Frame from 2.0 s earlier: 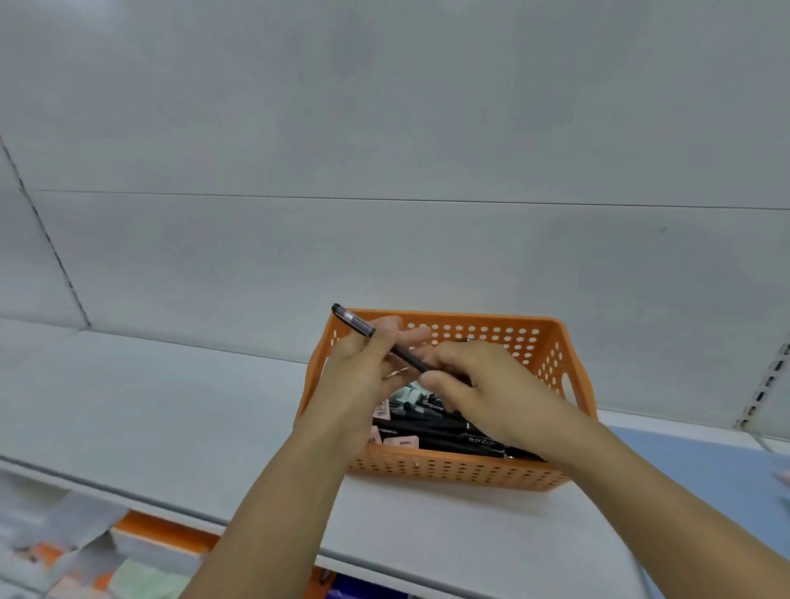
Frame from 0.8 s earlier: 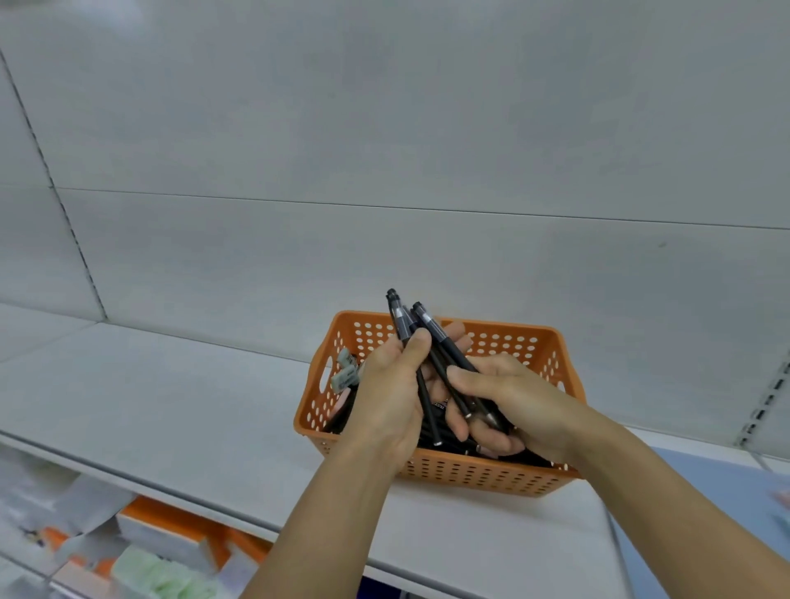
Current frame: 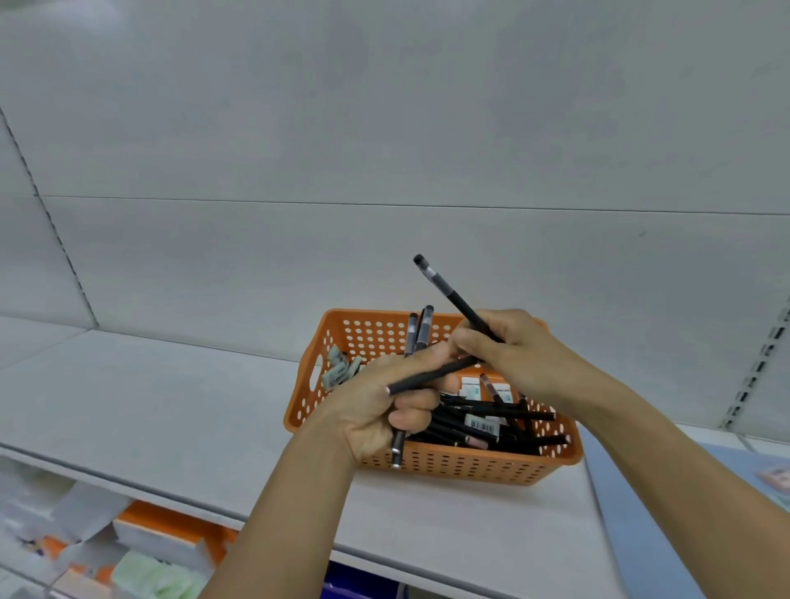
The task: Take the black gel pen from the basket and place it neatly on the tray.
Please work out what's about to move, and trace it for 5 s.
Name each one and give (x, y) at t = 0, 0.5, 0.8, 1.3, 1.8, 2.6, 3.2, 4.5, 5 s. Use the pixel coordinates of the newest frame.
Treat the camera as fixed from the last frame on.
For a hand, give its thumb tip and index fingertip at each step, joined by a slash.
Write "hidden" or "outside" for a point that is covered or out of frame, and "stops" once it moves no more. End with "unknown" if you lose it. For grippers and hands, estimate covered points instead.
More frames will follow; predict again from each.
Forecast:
bunch of black gel pens: (411, 377) (409, 355) (387, 343) (342, 358) (389, 371) (528, 344) outside outside outside
white and teal eraser: hidden hidden hidden hidden hidden (510, 351) (614, 466) outside (760, 47)
left hand: (452, 351)/(467, 361) (415, 323)/(439, 325) (380, 311)/(397, 306) (340, 328)/(351, 317) (386, 341)/(395, 336) (485, 309)/(495, 305) (701, 329)/(703, 328) outside outside
right hand: (451, 332)/(453, 355) (462, 327)/(454, 348) (447, 309)/(414, 329) (424, 421)/(442, 419) (485, 330)/(481, 342) (548, 316)/(493, 345) (661, 394)/(627, 403) outside outside

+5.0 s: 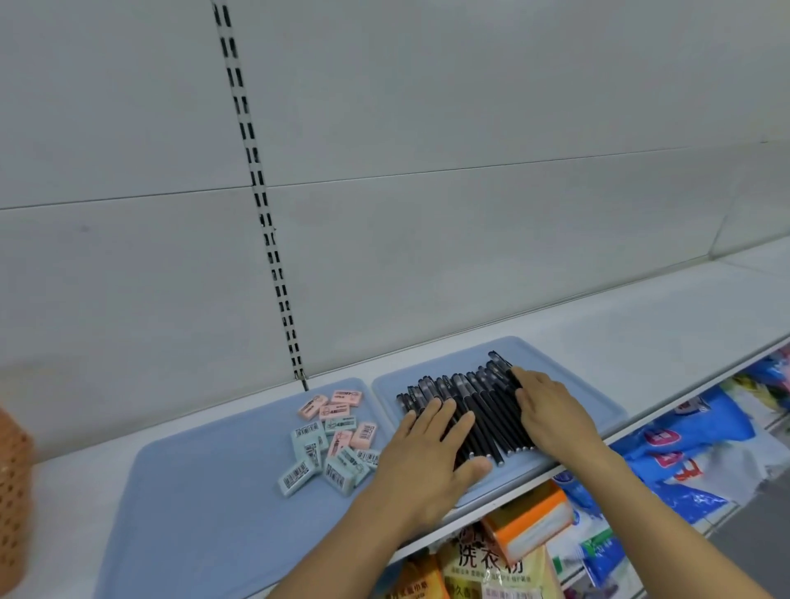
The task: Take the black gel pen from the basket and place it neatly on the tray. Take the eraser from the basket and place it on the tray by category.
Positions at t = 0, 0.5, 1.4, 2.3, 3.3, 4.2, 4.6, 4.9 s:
bunch of black gel pens: (512, 393) (419, 422) hidden hidden hidden hidden hidden hidden
white and teal eraser: (0, 0) hidden hidden hidden (175, 535) (152, 558) (149, 576) (154, 565)
stack of white and teal erasers: hidden hidden outside (97, 383) (208, 483) (169, 504) (165, 509) (154, 505)
left hand: (488, 454)/(473, 402) (213, 471)/(234, 428) outside outside (169, 538)/(186, 489) (150, 570)/(164, 539) (148, 579)/(169, 537) (146, 568)/(172, 529)
right hand: (519, 389)/(512, 367) (306, 406)/(295, 398) outside (131, 365)/(112, 373) (217, 468)/(218, 452) (192, 509)/(174, 486) (166, 520)/(195, 497) (167, 513)/(163, 510)

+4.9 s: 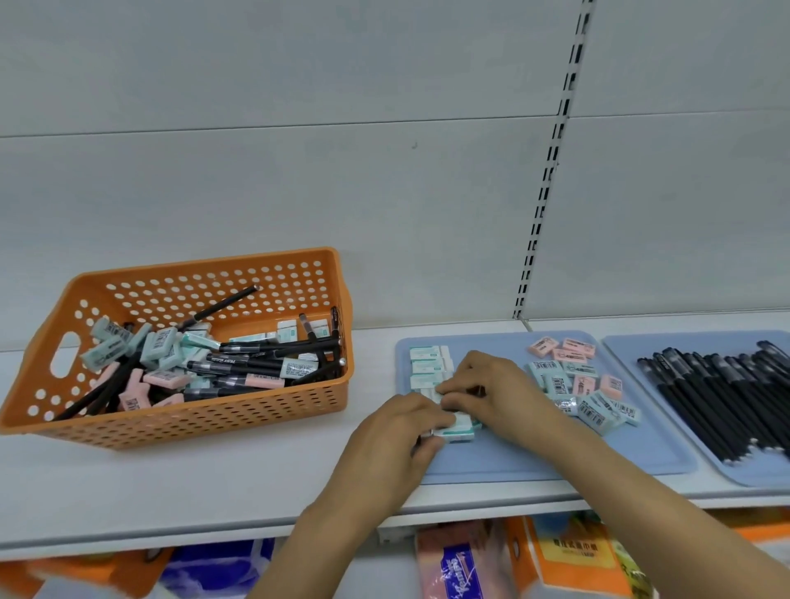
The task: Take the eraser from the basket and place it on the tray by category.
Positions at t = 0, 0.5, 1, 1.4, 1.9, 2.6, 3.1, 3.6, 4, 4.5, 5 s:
white and teal eraser: (453, 429) (447, 434) (445, 443) stops
small mint green eraser: hidden hidden hidden hidden (178, 344) (128, 306) (335, 344) (415, 396) (406, 394) (467, 389) (557, 402)
handful of mint green erasers: hidden hidden hidden hidden hidden (184, 331) (408, 296) (448, 438) (449, 407) (498, 411) (632, 439)
left hand: (446, 428)/(460, 407) (446, 442)/(445, 431) (451, 428)/(419, 371) (382, 399)/(392, 363) (177, 361)/(174, 338) (116, 305)/(136, 278) (326, 344)/(342, 317) (411, 396)/(426, 371) (402, 393)/(412, 368) (482, 396)/(476, 373) (557, 403)/(569, 387)
right hand: (442, 395)/(435, 391) (456, 412)/(456, 414) (438, 345)/(431, 345) (394, 299)/(379, 291) (193, 341)/(205, 338) (180, 350)/(180, 332) (383, 313)/(411, 316) (432, 460)/(419, 421) (434, 413)/(425, 403) (496, 427)/(476, 377) (640, 427)/(624, 405)

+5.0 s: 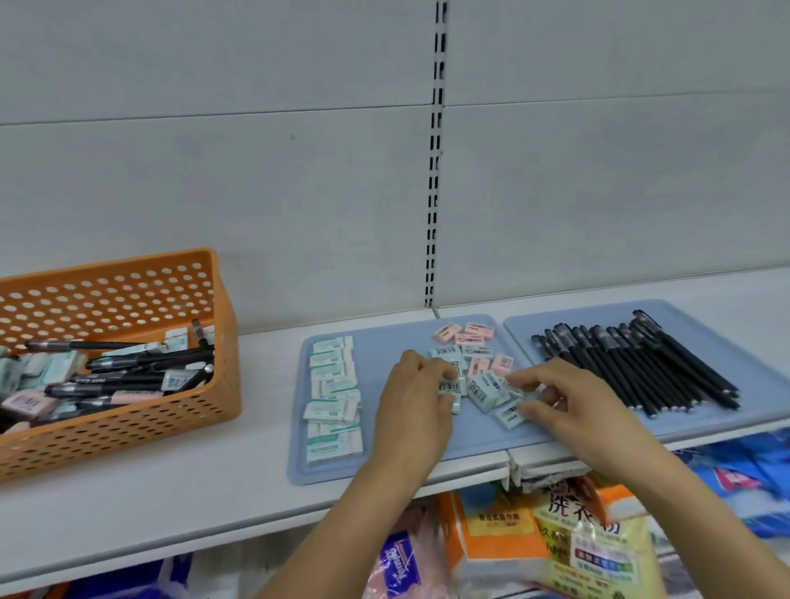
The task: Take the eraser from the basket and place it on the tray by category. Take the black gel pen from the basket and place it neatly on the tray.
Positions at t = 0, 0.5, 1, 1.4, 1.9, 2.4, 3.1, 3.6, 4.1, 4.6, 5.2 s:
bunch of black gel pens: hidden hidden (102, 377) (115, 361) (82, 320) (54, 337) outside outside outside outside (93, 295)
left hand: (447, 387)/(459, 370) (373, 374)/(386, 349) (68, 366)/(78, 335) (82, 386)/(105, 363) (74, 305)/(94, 282) (26, 286)/(57, 283) outside outside outside outside (51, 221)/(95, 225)
right hand: (519, 402)/(504, 382) (408, 349)/(391, 341) (127, 374)/(149, 355) (146, 390)/(149, 375) (58, 325)/(71, 327) (73, 284)/(92, 308) (74, 225)/(43, 251) (98, 400)/(119, 381) outside/(3, 292) outside (253, 251)/(170, 254)

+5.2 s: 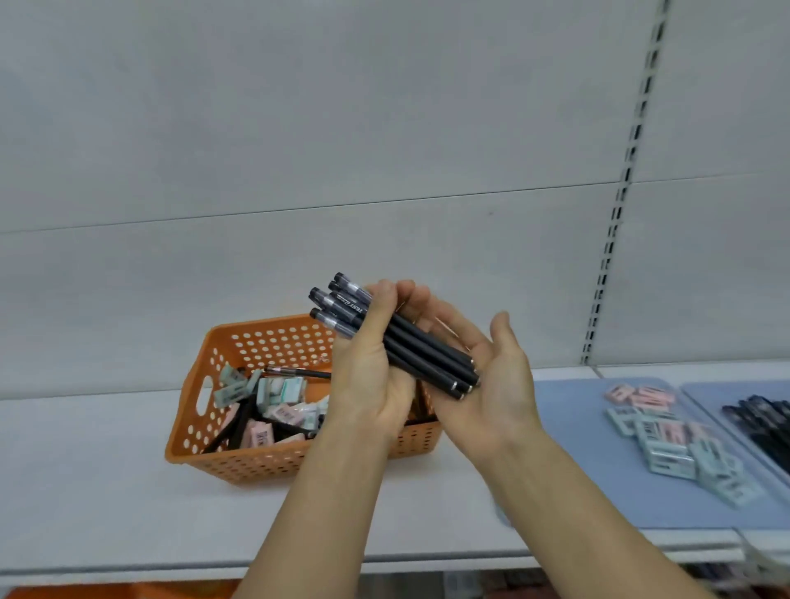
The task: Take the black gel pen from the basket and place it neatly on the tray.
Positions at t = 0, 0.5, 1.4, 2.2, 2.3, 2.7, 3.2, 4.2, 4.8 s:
bunch of black gel pens: (397, 338) (756, 380) outside hidden hidden hidden hidden hidden hidden
bunch of black gel pens: hidden hidden hidden (308, 376) (308, 376) (296, 382) (267, 405) (273, 365) (126, 420)
left hand: (394, 285)/(403, 287) outside outside (326, 425)/(322, 400) (259, 414)/(261, 393) (214, 399)/(221, 361) (196, 408)/(221, 369) (263, 332)/(298, 328) (94, 370)/(130, 370)
right hand: (498, 309)/(428, 308) outside outside (389, 375)/(378, 375) (334, 375)/(330, 374) (307, 390)/(314, 393) (272, 438)/(288, 425) (288, 336)/(288, 387) (250, 418)/(227, 418)

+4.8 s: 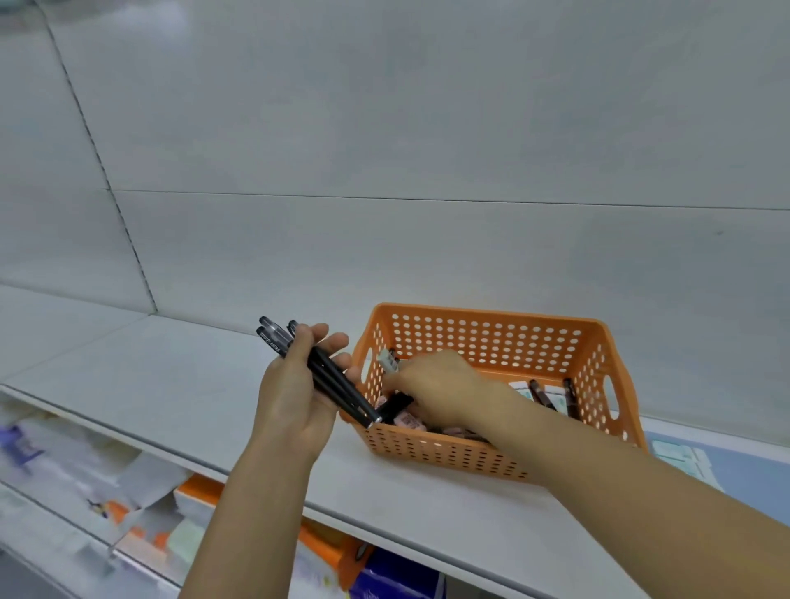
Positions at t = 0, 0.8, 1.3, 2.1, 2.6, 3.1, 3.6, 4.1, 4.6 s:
bunch of black gel pens: (321, 372) (418, 359) (392, 347) (438, 372) (476, 380) (562, 343) outside outside outside
left hand: (304, 322)/(330, 329) (407, 315)/(425, 313) (393, 309)/(411, 310) (451, 336)/(470, 333) (494, 353)/(504, 349) (633, 342)/(624, 309) outside outside outside
right hand: (403, 398)/(383, 392) (457, 353)/(419, 320) (477, 390)/(464, 377) (496, 296)/(482, 318) (455, 294)/(443, 337) (654, 348)/(596, 341) outside outside outside

